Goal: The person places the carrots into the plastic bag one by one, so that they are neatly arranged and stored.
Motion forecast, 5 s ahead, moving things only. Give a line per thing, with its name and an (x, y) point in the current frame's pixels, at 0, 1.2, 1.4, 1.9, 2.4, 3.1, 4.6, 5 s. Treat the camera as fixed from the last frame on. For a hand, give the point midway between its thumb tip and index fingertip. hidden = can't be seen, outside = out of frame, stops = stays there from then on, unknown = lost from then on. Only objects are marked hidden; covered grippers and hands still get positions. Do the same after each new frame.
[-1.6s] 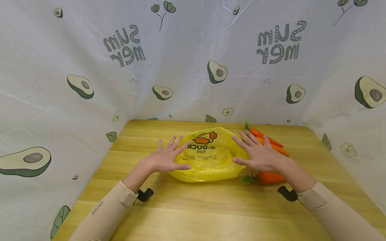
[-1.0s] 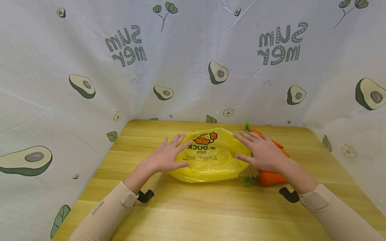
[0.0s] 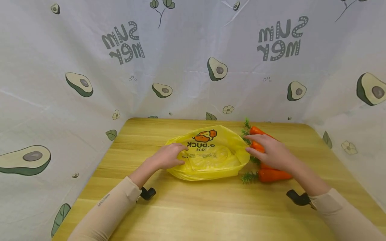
right hand: (253, 144) (266, 150) (267, 150) (273, 152) (279, 157) (281, 167) (279, 177) (280, 179)

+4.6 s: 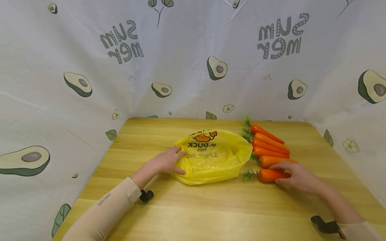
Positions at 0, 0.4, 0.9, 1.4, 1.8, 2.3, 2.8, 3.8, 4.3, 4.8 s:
red-orange toy carrot: (274, 176) (274, 177) (274, 177) (278, 169) (272, 161) (256, 154) (241, 149) (210, 147) (207, 143) (211, 139)
right hand: (279, 176) (280, 179) (280, 179) (286, 171) (281, 163) (264, 156) (249, 151) (215, 148) (214, 144) (218, 140)

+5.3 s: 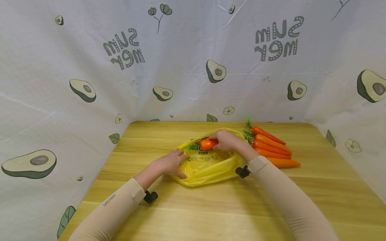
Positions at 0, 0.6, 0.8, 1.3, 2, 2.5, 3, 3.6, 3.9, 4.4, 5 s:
right hand: (218, 144) (217, 143) (215, 144) (215, 143) (215, 143) (217, 138) (231, 135) (252, 138) (260, 145) (270, 155) (273, 163)

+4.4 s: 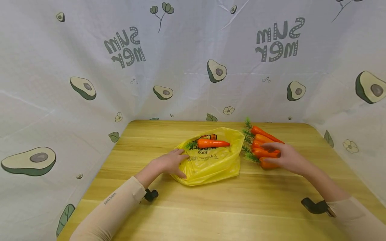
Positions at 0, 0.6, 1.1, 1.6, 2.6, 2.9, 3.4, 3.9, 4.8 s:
light orange toy carrot: (272, 164) (272, 164) (271, 162) (269, 163) (270, 161) (271, 163) (264, 156) (257, 147) (236, 128)
right hand: (270, 155) (273, 162) (273, 164) (272, 165) (273, 161) (271, 157) (268, 148) (261, 137) (241, 119)

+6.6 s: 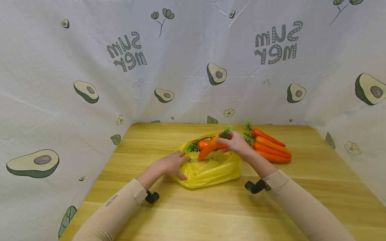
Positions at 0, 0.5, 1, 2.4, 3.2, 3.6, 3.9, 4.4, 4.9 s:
light orange toy carrot: (210, 147) (209, 158) (207, 160) (206, 153) (211, 153) stops
right hand: (224, 138) (225, 150) (219, 162) (221, 154) (227, 153) (223, 151) (220, 148) (221, 151) (221, 151)

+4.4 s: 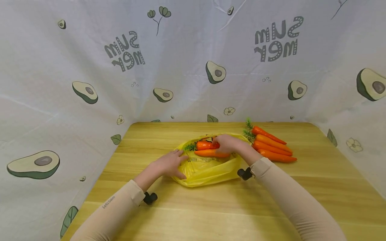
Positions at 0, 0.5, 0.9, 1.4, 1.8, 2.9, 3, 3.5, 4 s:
right hand: (221, 150) (221, 150) (220, 150) (221, 149) (228, 145) (263, 147) (264, 148) (270, 154) (274, 156)

